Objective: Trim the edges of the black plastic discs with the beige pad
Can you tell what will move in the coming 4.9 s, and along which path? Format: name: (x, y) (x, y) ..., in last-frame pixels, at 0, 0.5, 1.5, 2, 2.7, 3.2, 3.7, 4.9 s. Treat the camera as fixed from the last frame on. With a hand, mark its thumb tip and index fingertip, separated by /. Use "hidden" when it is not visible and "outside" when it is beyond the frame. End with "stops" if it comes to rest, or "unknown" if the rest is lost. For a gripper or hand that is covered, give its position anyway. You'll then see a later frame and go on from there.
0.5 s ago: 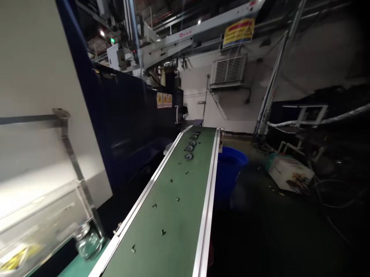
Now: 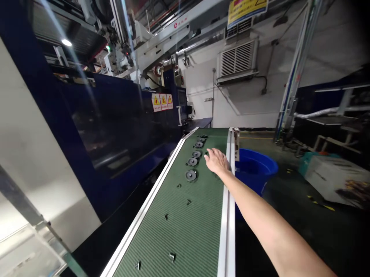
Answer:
black plastic disc: (191, 175) (191, 175) (187, 193) hidden hidden hidden hidden hidden
black plastic disc: (193, 162) (193, 162) (191, 169) outside hidden hidden hidden hidden
right hand: (207, 155)/(208, 150) (195, 146)/(196, 146) (196, 150)/(194, 143) (194, 144)/(193, 143) unknown

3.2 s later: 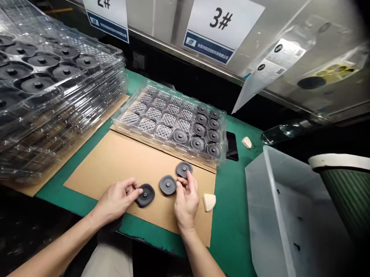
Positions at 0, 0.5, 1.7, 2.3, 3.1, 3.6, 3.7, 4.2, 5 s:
beige pad: (209, 202) (209, 202) (209, 202) outside outside outside outside outside outside
left hand: (142, 189)/(135, 194) (119, 231)/(124, 221) unknown
right hand: (181, 182)/(187, 172) (180, 249)/(176, 225) (209, 218)/(215, 203) outside unknown

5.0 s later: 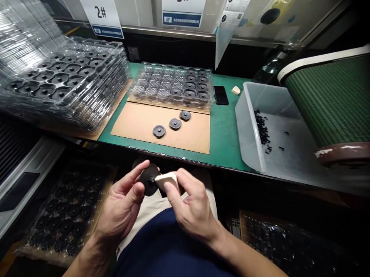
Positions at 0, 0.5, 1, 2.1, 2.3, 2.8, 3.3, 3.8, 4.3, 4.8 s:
beige pad: (166, 182) (150, 197) (155, 186) (144, 201) (158, 178) (155, 172) (150, 183) (182, 163) (178, 158) (155, 173)
black plastic disc: (150, 180) (149, 193) (147, 194) (145, 206) (143, 181) (138, 180) (149, 197) (144, 189) (130, 205) (74, 217)
left hand: (141, 180)/(145, 163) (142, 180)/(155, 172) (141, 181)/(152, 176) (143, 183)/(154, 196) (137, 181)/(142, 169) (135, 186)/(134, 163) (140, 188)/(152, 173) (149, 196)/(148, 169) (131, 187)/(139, 191) (72, 217)/(76, 209)
right hand: (168, 184)/(167, 190) (162, 191)/(153, 189) (160, 186)/(154, 186) (154, 197)/(143, 197) (156, 184)/(159, 190) (157, 176)/(162, 185) (157, 183)/(148, 180) (179, 167)/(178, 165) (174, 165)/(180, 161) unknown

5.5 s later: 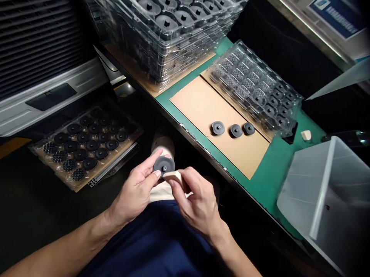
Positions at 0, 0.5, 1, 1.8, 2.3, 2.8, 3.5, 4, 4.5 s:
beige pad: (173, 178) (184, 167) (200, 170) (199, 177) (228, 205) (204, 191) (241, 199) (251, 216) (251, 216)
black plastic disc: (164, 167) (147, 166) (74, 174) (78, 175) stops
black plastic disc: (217, 128) (217, 128) (217, 128) (217, 128) (222, 125) (186, 181) (203, 183) (207, 190) (208, 191)
left hand: (162, 168)/(162, 150) (144, 165)/(146, 153) (70, 169)/(67, 171) (151, 139)/(152, 141) (235, 131)/(233, 124) (195, 174)/(195, 175) (230, 201)/(220, 168) (233, 211)/(229, 175) (236, 217)/(231, 175)
right hand: (177, 178)/(173, 178) (184, 171)/(184, 170) (197, 173)/(203, 171) (200, 179)/(198, 178) (231, 207)/(224, 202) (207, 192)/(201, 191) (247, 200)/(234, 200) (252, 214)/(251, 226) (253, 215)/(250, 226)

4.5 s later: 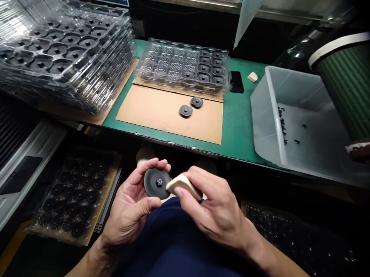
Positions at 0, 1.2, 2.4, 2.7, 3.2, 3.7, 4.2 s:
beige pad: (183, 186) (177, 179) (171, 180) (169, 173) (158, 186) (166, 175) (164, 171)
black plastic disc: (157, 183) (156, 187) (158, 188) (156, 179) (156, 193) (151, 173) (155, 179)
left hand: (161, 196)/(156, 161) (145, 176)/(157, 167) (148, 175)/(160, 167) (146, 176)/(153, 163) (150, 176)/(164, 186) (144, 179)/(146, 159) (147, 177)/(152, 167)
right hand: (182, 185)/(186, 195) (177, 186)/(179, 194) (173, 184)/(171, 188) (170, 180)/(165, 182) (165, 187)/(156, 185) (164, 176)/(168, 185) (163, 179)/(165, 184)

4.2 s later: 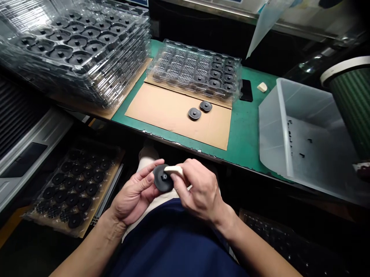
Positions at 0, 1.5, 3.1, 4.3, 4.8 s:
beige pad: (175, 171) (167, 175) (224, 132) hidden hidden
black plastic disc: (163, 178) (148, 168) (141, 190) (57, 222) (63, 214)
left hand: (157, 175)/(162, 165) (152, 181)/(142, 155) (152, 179)/(152, 169) (63, 213)/(62, 216) (58, 210)/(54, 214)
right hand: (174, 178)/(174, 183) (166, 175)/(178, 185) (221, 132)/(221, 133) unknown

